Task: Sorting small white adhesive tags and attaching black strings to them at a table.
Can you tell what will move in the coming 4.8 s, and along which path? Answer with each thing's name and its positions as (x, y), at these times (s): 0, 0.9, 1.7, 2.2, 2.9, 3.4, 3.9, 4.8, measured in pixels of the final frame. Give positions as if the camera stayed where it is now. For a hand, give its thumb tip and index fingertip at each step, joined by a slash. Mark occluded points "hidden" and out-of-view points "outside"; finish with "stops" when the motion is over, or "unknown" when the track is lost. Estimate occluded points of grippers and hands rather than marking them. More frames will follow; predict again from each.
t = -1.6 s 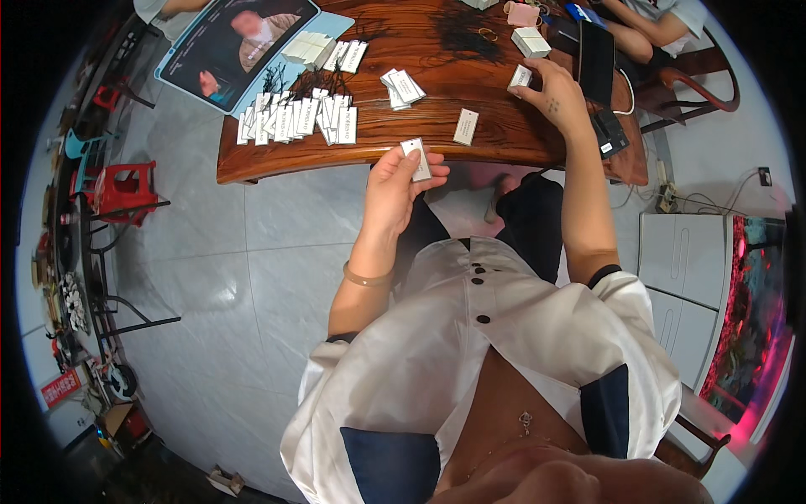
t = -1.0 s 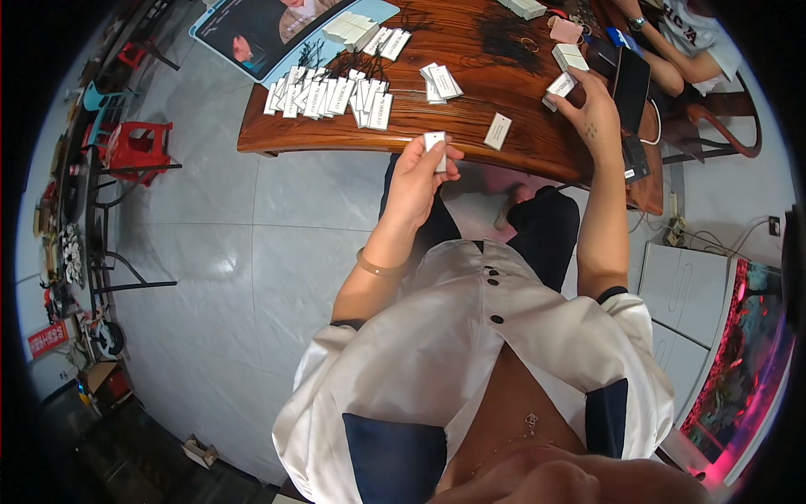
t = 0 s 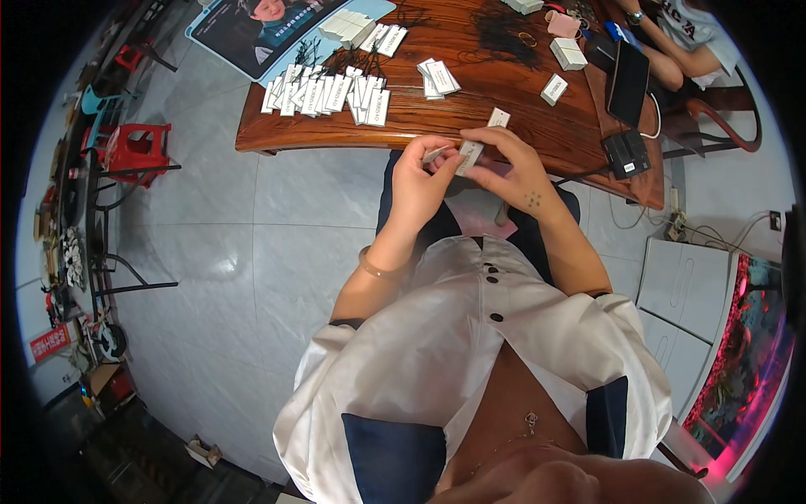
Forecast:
white paper tag: (436, 155) (457, 162) (455, 165) (452, 163) (441, 157) (439, 154) (436, 150) (419, 146)
white paper tag: (467, 157) (458, 162) (455, 165) (452, 163) (441, 157) (439, 154) (436, 150) (419, 146)
black string: hidden hidden hidden hidden hidden (514, 74) (558, 52) (471, 142)
left hand: (459, 158)/(450, 144) (469, 162)/(469, 150) (460, 155)/(473, 154) (453, 154)/(466, 156) (449, 155)/(455, 156) (453, 152)/(453, 154) (453, 150)/(452, 147) (450, 148)/(434, 139)
right hand: (469, 178)/(465, 137) (469, 168)/(472, 145) (462, 186)/(458, 142) (462, 185)/(462, 136) (506, 58)/(508, 53) (519, 77)/(523, 70) (563, 52)/(568, 45) (494, 142)/(496, 133)

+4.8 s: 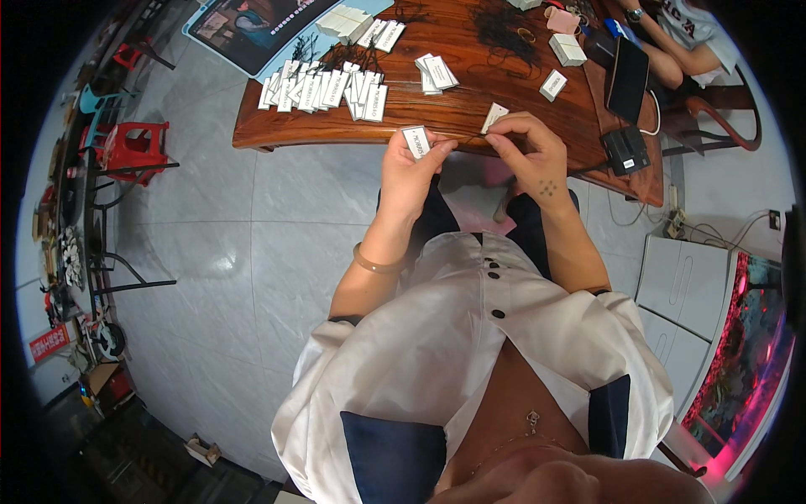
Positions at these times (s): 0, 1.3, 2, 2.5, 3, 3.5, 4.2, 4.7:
white paper tag: (417, 141) (429, 142) (437, 144) (439, 142) (444, 138) (443, 135) (438, 134) (457, 154)
white paper tag: (417, 141) (429, 142) (437, 144) (439, 142) (444, 138) (443, 135) (438, 134) (457, 154)
black string: (470, 137) (452, 145) (444, 140) (446, 143) (445, 144) (444, 141) (441, 148) (459, 167)
left hand: (449, 143)/(432, 134) (438, 140)/(444, 141) (440, 146)/(438, 146) (441, 149)/(442, 140) (439, 147)/(440, 132) (438, 145)/(439, 130) (437, 144)/(436, 134) (454, 157)/(463, 155)
right hand: (493, 137)/(494, 128) (459, 153)/(465, 146) (447, 146)/(455, 144) (446, 146)/(454, 144) (449, 143)/(451, 137) (449, 142)/(450, 135) (447, 147)/(450, 153) (461, 133)/(454, 134)

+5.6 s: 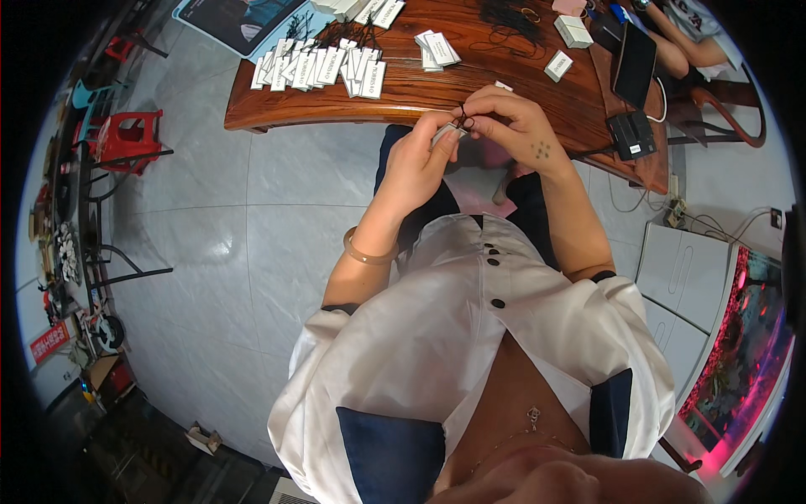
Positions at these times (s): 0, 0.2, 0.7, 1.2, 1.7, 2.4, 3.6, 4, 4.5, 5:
black string: (463, 121) (460, 125) (473, 117) (482, 108) (479, 117) (474, 108) (486, 124) (462, 137) (481, 136) (460, 139)
left hand: (453, 133)/(454, 126) (453, 132)/(453, 128) (458, 132)/(457, 126) (466, 134)/(464, 131) (467, 134)/(459, 140) (449, 132)/(455, 135) (465, 142)/(462, 141) (468, 145)/(465, 125) (473, 150)/(475, 142) (457, 131)/(463, 128)
right hand: (472, 120)/(460, 111) (470, 127)/(461, 112) (481, 100)/(478, 99) (508, 86)/(498, 82) (504, 96)/(483, 97) (482, 123)/(469, 120) (481, 121)/(476, 120) (472, 142)/(471, 131) (492, 127)/(489, 117) (470, 168)/(470, 155)

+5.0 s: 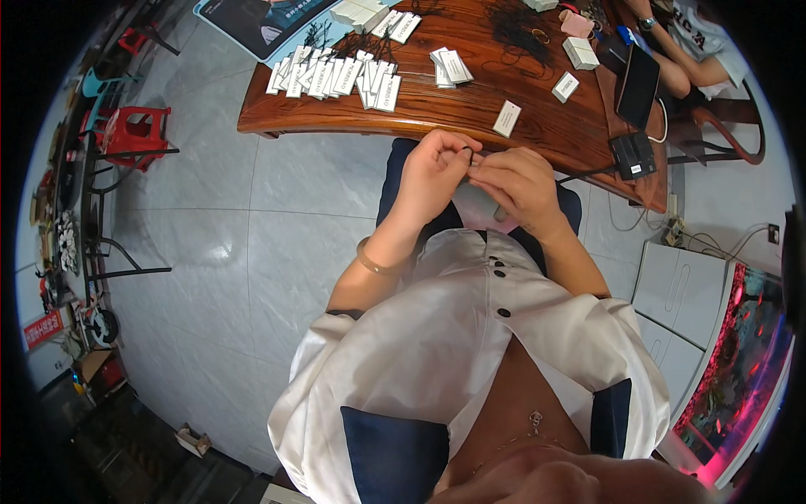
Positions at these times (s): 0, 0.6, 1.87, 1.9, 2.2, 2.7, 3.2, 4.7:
white paper tag: hidden hidden hidden hidden hidden hidden (481, 179) (401, 86)
white paper tag: hidden hidden hidden hidden hidden hidden (481, 179) (401, 86)
black string: (470, 155) (485, 176) (498, 147) (498, 147) (501, 149) (510, 151) (497, 142) (402, 58)
left hand: (467, 147)/(472, 145) (481, 172)/(491, 170) (480, 155)/(487, 150) (481, 155)/(487, 151) (490, 158)/(491, 152) (496, 167)/(496, 169) (483, 158)/(493, 163) (439, 109)/(436, 98)
right hand: (478, 184)/(479, 171) (497, 176)/(505, 158) (506, 136)/(509, 132) (506, 137)/(509, 133) (507, 135)/(510, 133) (522, 127)/(523, 126) (505, 128)/(498, 127) (510, 137)/(511, 121)

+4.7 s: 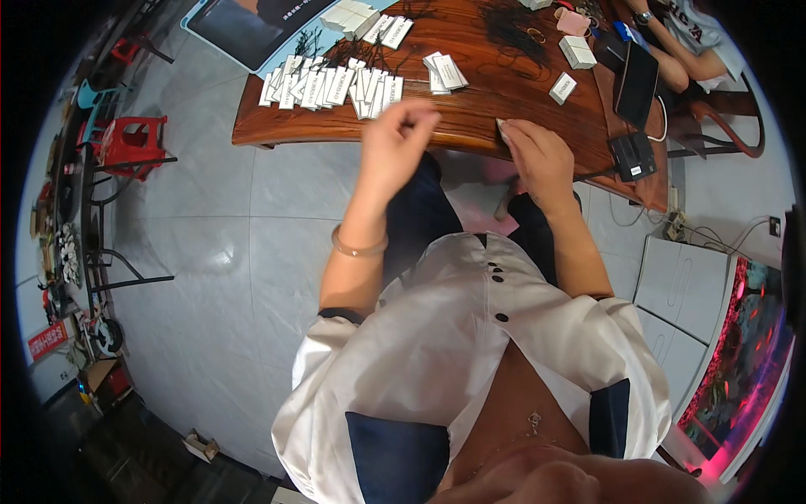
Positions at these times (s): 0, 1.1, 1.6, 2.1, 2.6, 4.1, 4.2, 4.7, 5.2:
white paper tag: (501, 127) (461, 165) (453, 157) (470, 170) (462, 171) (451, 167) (451, 166) (442, 160) (423, 147)
white paper tag: (563, 87) (561, 84) (484, 155) (478, 169) (461, 172) (451, 168) (451, 167) (442, 160) (424, 148)
black string: hidden hidden hidden hidden hidden hidden hidden (520, 65) (486, 141)
left hand: (432, 117)/(428, 106) (450, 148)/(469, 149) (481, 158)/(468, 142) (490, 172)/(480, 156) (475, 162)/(484, 160) (457, 158)/(467, 162) (456, 158)/(466, 162) (461, 155)/(458, 157) (454, 150)/(438, 135)
right hand: (505, 143)/(505, 126) (553, 98)/(570, 74) (494, 171)/(492, 125) (490, 166)/(488, 157) (477, 196)/(466, 150) (500, 154)/(502, 119) (526, 102)/(529, 90) (532, 68)/(532, 66) (514, 136)/(516, 128)

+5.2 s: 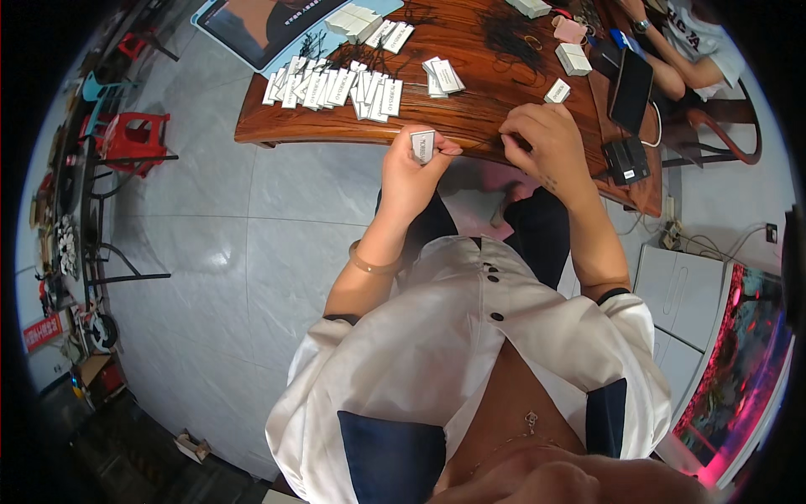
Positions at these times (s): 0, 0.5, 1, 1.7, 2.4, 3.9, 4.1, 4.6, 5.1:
white paper tag: (422, 146) (432, 150) (433, 148) (451, 146) (454, 143) (475, 166) (476, 167) (473, 173) (471, 178)
white paper tag: (422, 146) (432, 150) (433, 148) (451, 146) (454, 143) (475, 166) (476, 167) (473, 173) (471, 178)
black string: (482, 142) (464, 149) (466, 152) (458, 150) (457, 150) (474, 175) (481, 189) (481, 183) (481, 177)
left hand: (451, 151)/(436, 136) (462, 153)/(448, 144) (453, 148)/(451, 142) (453, 153)/(456, 144) (450, 149)/(454, 136) (472, 173)/(474, 167) (472, 172)/(478, 166) (471, 179)/(483, 181) (476, 182)/(481, 180)
right hand: (510, 138)/(512, 130) (473, 175)/(469, 138) (477, 159)/(481, 149) (460, 153)/(469, 148) (463, 153)/(467, 145) (480, 151)/(476, 144) (487, 151)/(482, 142) (486, 186)/(474, 173) (487, 186)/(485, 174)

